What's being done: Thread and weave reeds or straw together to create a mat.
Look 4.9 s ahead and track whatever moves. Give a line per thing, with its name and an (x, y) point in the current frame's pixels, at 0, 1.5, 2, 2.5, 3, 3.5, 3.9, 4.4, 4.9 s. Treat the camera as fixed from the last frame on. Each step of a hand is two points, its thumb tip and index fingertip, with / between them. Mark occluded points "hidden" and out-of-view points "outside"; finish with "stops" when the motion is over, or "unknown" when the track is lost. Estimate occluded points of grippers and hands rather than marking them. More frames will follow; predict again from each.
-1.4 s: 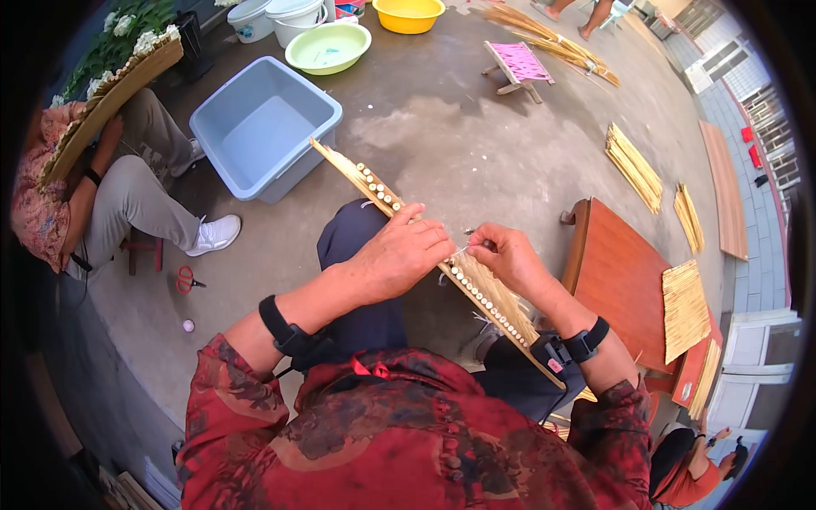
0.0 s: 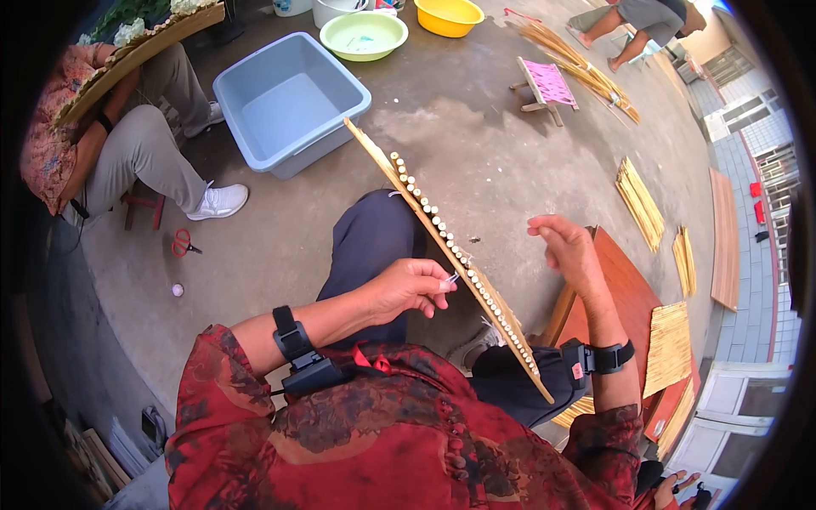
woven reed mat: (454, 259) (454, 259) (454, 259) (460, 258) (468, 264) (467, 258) (471, 260) (478, 250) (471, 236)
white string with needle: (456, 274) (462, 264) (459, 267) (467, 256) (475, 258) (511, 233) (518, 223) (516, 238) (491, 225)
left hand: (450, 284)/(453, 286) (431, 289)/(430, 295) (421, 289)/(425, 289) (424, 276)/(447, 256) (440, 263)/(463, 258) (438, 266)/(459, 261) stops
right hand: (542, 229)/(530, 227) (490, 249)/(492, 256) (487, 242)/(486, 251) (490, 242)/(486, 247) (492, 252)/(492, 255) (564, 201)/(570, 204) (563, 171)/(556, 176) (537, 188)/(532, 186) (558, 207)/(556, 207)

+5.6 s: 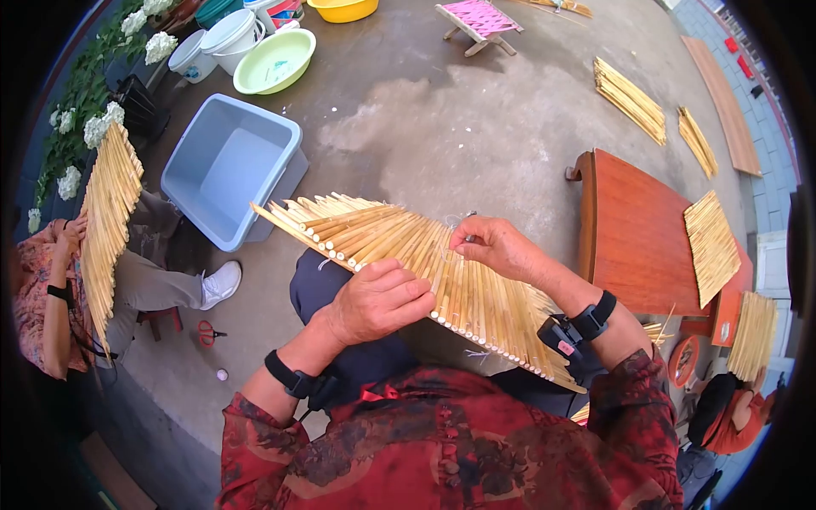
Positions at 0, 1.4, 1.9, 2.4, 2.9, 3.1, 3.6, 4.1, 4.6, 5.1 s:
woven reed mat: (431, 268) (421, 257) (426, 252) (424, 251) (454, 268) (475, 290) stops
white string with needle: (453, 261) (466, 283) (448, 258) (456, 239) (641, 214) (706, 213) (662, 129) (603, 216) (617, 271) (618, 208)
left hand: (416, 305)/(428, 297) (424, 305)/(430, 298) (422, 304)/(429, 296) (421, 303)/(429, 299) (433, 301)/(448, 268) (598, 242)/(598, 172) outside (461, 106)/(461, 65) (645, 267)/(632, 251) (547, 177)/(533, 177)
right hand: (459, 245)/(455, 240) (487, 261)/(489, 278) (452, 204)/(454, 237) (460, 175)/(461, 206) (712, 163)/(710, 166) (691, 186)/(686, 181) (714, 241)/(705, 240) (699, 256)/(694, 257) (638, 268)/(630, 254) (673, 241)/(670, 239)

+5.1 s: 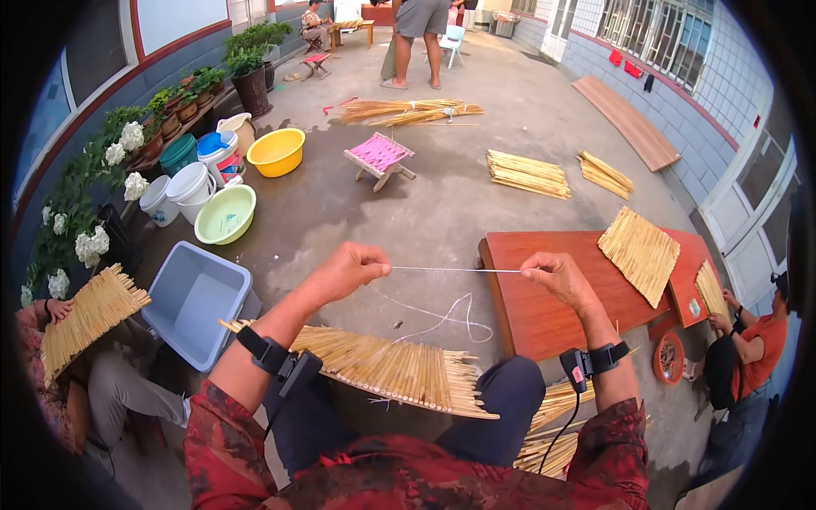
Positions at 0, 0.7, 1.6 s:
woven reed mat: (380, 367) (380, 367) (335, 351)
white string with needle: (453, 270) (456, 238) (344, 348)
left hand: (384, 270)/(378, 273) (377, 247)/(372, 252) (328, 384)/(332, 378)
right hand: (524, 271)/(525, 271) (570, 225)/(573, 230) (359, 360)/(354, 357)

